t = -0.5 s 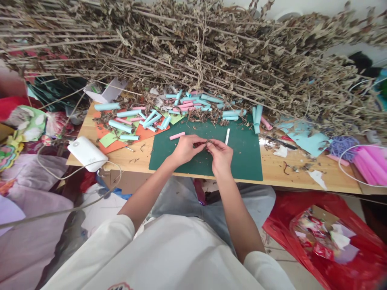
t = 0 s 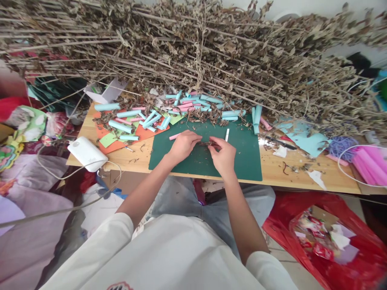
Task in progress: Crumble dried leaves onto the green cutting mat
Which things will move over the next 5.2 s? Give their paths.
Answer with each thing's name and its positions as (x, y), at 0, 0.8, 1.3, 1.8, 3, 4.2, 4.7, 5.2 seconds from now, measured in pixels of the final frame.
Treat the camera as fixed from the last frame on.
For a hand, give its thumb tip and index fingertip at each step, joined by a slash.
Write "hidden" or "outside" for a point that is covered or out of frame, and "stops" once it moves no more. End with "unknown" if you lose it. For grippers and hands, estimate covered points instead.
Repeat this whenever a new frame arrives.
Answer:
pink paper tube: (175, 137) (187, 136) (193, 140) (200, 140) (197, 143) stops
small clump of dried leaves: (206, 143) (202, 144) (202, 144) (205, 142) (203, 142) (204, 144) (207, 140) (198, 141)
left hand: (201, 140)/(204, 141) (192, 136)/(192, 135) (195, 143)/(199, 136) (201, 145)/(206, 137) (201, 145)/(201, 137) (199, 144)/(199, 140) (199, 144)/(199, 140) (197, 143)/(198, 135)
right hand: (210, 146)/(207, 137) (211, 143)/(207, 137) (211, 141)/(209, 141) (207, 140)/(206, 140) (206, 147)/(200, 142) (208, 143)/(205, 144) (210, 139)/(208, 141) (200, 142)/(197, 141)

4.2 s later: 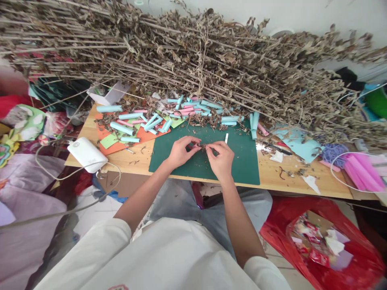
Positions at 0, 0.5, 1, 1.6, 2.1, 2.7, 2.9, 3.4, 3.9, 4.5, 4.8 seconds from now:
white pen-like stick: (226, 139) (226, 139) (226, 139) (226, 139) (226, 139) (227, 140) (217, 142) (205, 146) (207, 146) (202, 138) (205, 137)
right hand: (208, 146)/(205, 147) (210, 142)/(208, 145) (201, 145)/(197, 144) (200, 144)/(199, 140) (204, 146)/(202, 142) (217, 142)/(215, 143) (207, 142)/(207, 143) (201, 147)/(198, 147) (203, 147)/(199, 148) (198, 144)/(196, 144) (199, 141)/(197, 142)

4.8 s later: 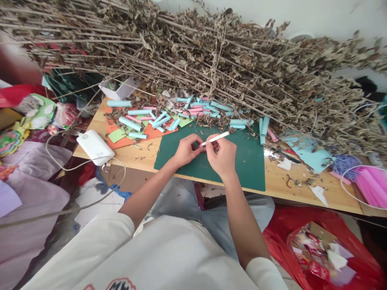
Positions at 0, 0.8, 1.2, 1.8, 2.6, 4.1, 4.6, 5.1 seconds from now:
small clump of dried leaves: hidden hidden hidden hidden (208, 152) (205, 144) stops
right hand: (208, 142)/(205, 143) (206, 141)/(204, 141) (209, 140)/(206, 141) (214, 139)/(211, 141) (207, 152)/(206, 148) (209, 144)/(207, 144) stops

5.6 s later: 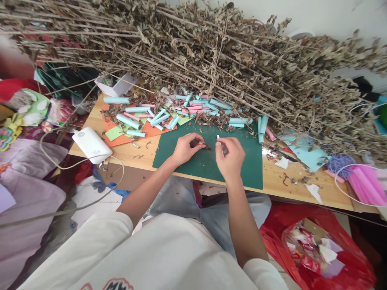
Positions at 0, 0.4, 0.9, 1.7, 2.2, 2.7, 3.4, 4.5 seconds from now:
white pen-like stick: (218, 139) (226, 146) (219, 142) (215, 140) (217, 142) (217, 141) (221, 143) (217, 144)
right hand: (217, 144)/(215, 142) (224, 147)/(224, 150) (214, 143)/(213, 142) (211, 141)/(207, 143) (212, 142)/(210, 143) (212, 142)/(209, 144) (216, 143)/(213, 141) (212, 143)/(210, 142)

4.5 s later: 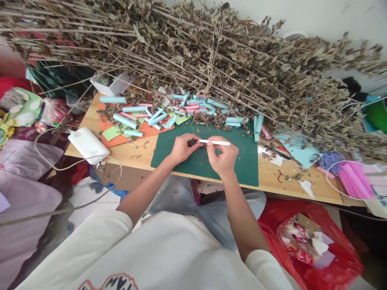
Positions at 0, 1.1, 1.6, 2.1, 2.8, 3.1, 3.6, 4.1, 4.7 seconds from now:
white pen-like stick: (215, 143) (213, 133) (205, 135) (215, 139) (204, 134) (205, 134) (205, 133) (201, 138) (198, 138)
right hand: (210, 142)/(207, 141) (208, 134)/(205, 136) (201, 137)/(199, 139) (212, 139)/(209, 139) (201, 136)/(199, 137) (201, 136)/(199, 138) (201, 135)/(199, 136) (220, 113)/(208, 130) (214, 112)/(209, 133)

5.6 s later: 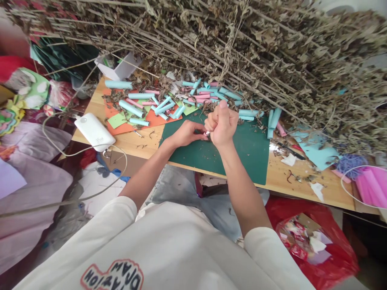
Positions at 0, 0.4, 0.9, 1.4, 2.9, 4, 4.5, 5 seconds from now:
white pen-like stick: (209, 133) (206, 132) (215, 129) (207, 133) (209, 131) (235, 139) (239, 143) (228, 142)
right hand: (227, 99)/(211, 119) (224, 102)/(210, 121) (263, 99)/(239, 127) (232, 109)/(223, 133) (229, 103)/(218, 126) (235, 134)/(229, 136) (235, 144)/(232, 140) (232, 146)/(225, 137)

